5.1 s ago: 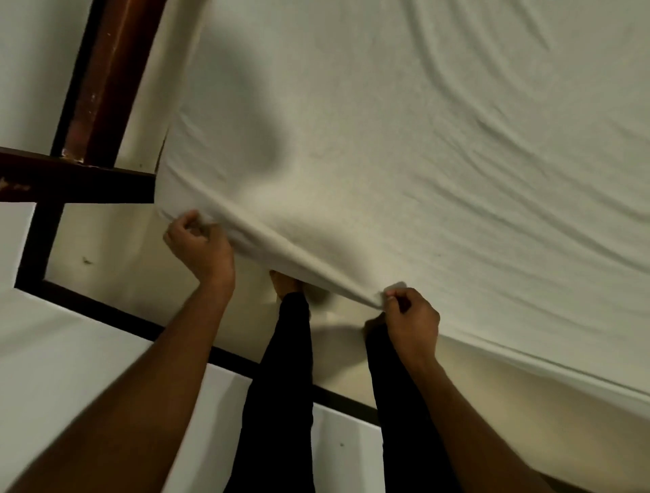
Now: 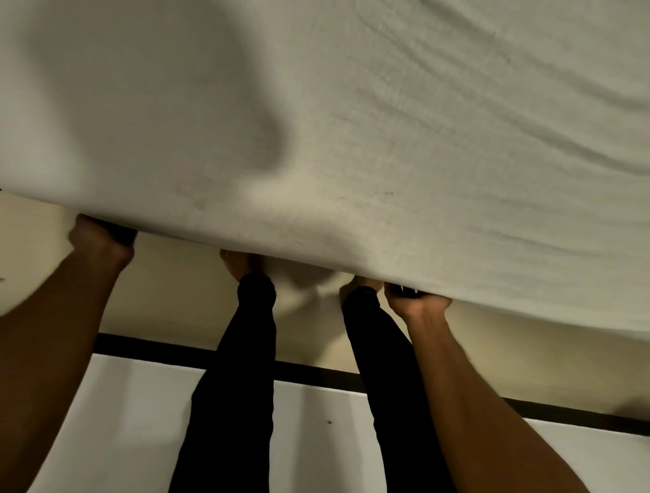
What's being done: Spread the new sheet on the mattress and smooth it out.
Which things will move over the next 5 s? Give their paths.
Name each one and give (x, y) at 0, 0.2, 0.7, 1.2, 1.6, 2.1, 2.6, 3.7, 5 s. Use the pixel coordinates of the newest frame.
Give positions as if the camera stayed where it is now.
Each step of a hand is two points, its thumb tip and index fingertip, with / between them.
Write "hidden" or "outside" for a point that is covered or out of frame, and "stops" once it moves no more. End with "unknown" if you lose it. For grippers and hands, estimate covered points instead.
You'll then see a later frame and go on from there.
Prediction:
white bed sheet: (406, 127) (436, 118) (563, 143) (557, 161) (594, 187) outside outside outside (605, 208)
left hand: (115, 198)/(121, 188) (215, 222)/(214, 214) (409, 298)/(422, 289) (418, 294)/(421, 293) (456, 306)/(448, 297) (553, 322)/(547, 319) (561, 329)/(559, 323) (583, 325)/(565, 311) (530, 305)/(518, 293)
right hand: (442, 265)/(418, 256) (429, 278)/(413, 274) (529, 321)/(516, 314) (539, 314)/(526, 321) (561, 318)/(555, 316) (642, 340)/(637, 346) outside outside outside/(639, 313)

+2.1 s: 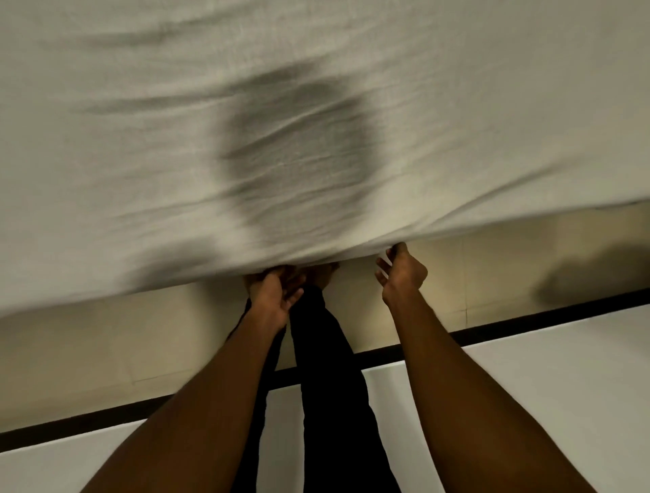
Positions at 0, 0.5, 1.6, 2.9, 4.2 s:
white bed sheet: (284, 122) (283, 106) (340, 102) (260, 141) (265, 134)
left hand: (290, 269)/(292, 267) (290, 274)/(299, 266) (337, 256)/(329, 248) (269, 260)/(278, 250) (255, 258)/(265, 242)
right hand: (393, 247)/(387, 255) (444, 245)/(434, 241) (478, 233)/(474, 226) (425, 233)/(408, 217) (424, 227)/(410, 220)

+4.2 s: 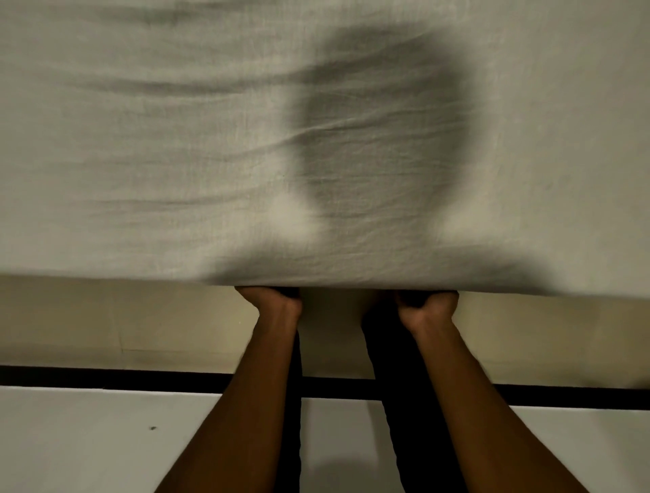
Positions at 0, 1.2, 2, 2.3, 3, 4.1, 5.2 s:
white bed sheet: (284, 132) outside (292, 6) (292, 6) (292, 6) (182, 26) (210, 34)
left hand: (240, 267)/(256, 250) (308, 216)/(300, 156) unknown
right hand: (437, 272)/(423, 260) (342, 205)/(361, 153) unknown

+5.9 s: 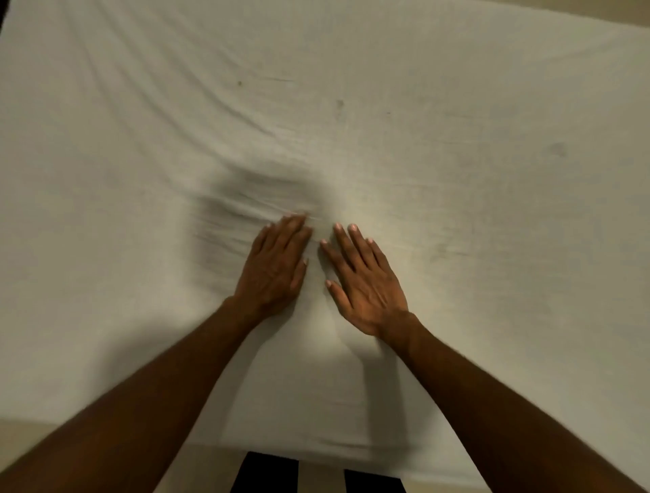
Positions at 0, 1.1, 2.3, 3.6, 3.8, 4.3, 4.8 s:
white bed sheet: (376, 224) (292, 199) (288, 211) (313, 207) (305, 216) (293, 233) (294, 249)
left hand: (298, 254)/(299, 223) (201, 188)/(187, 153) (160, 242)/(145, 209) (190, 386)/(159, 355) (165, 366)/(128, 344) (146, 415)/(102, 419) (88, 436)/(126, 390)
right hand: (327, 273)/(328, 234) (266, 83)/(263, 51) (230, 120)/(240, 80) (266, 377)/(245, 336) (269, 380)/(256, 333) (274, 479)/(236, 446) (268, 459)/(231, 433)

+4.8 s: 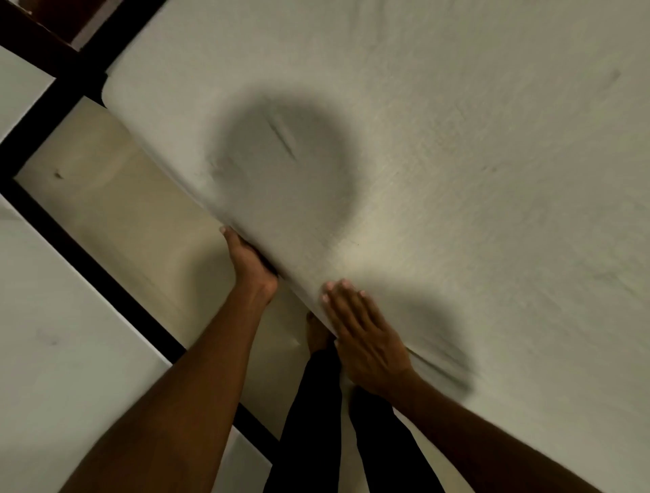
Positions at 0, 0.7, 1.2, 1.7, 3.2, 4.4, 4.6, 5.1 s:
white bed sheet: (457, 193) (502, 228) (512, 222) (484, 196) (596, 319) outside outside outside
left hand: (222, 229)/(255, 216) (295, 294)/(331, 290) (320, 314)/(354, 317) (241, 235)/(225, 227) (462, 431)/(461, 458) outside outside (512, 481)/(531, 482)
right hand: (339, 345)/(327, 304) (386, 414)/(414, 366) (436, 438)/(476, 403) (360, 330)/(368, 289) (487, 422)/(525, 399) outside outside outside

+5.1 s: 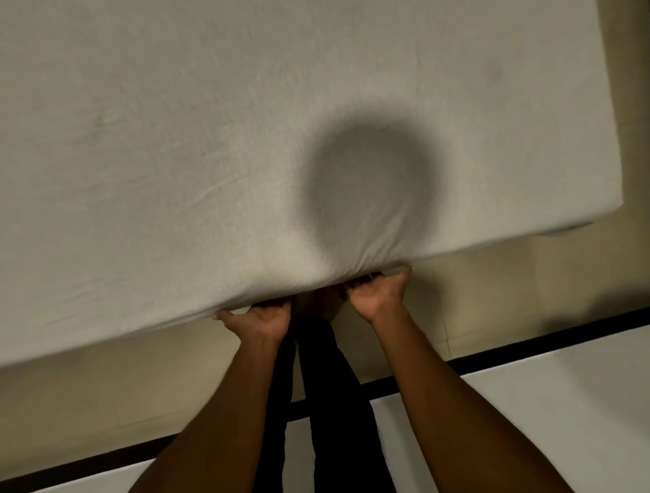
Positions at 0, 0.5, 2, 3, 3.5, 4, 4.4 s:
white bed sheet: (254, 142) (253, 139) (349, 82) (215, 61) stops
left hand: (218, 302)/(266, 279) (180, 322)/(215, 302) (522, 249)/(516, 205) (594, 176)/(540, 128) outside outside outside
right hand: (403, 255)/(362, 254) (449, 254)/(417, 244) (587, 190)/(620, 164) outside outside outside outside

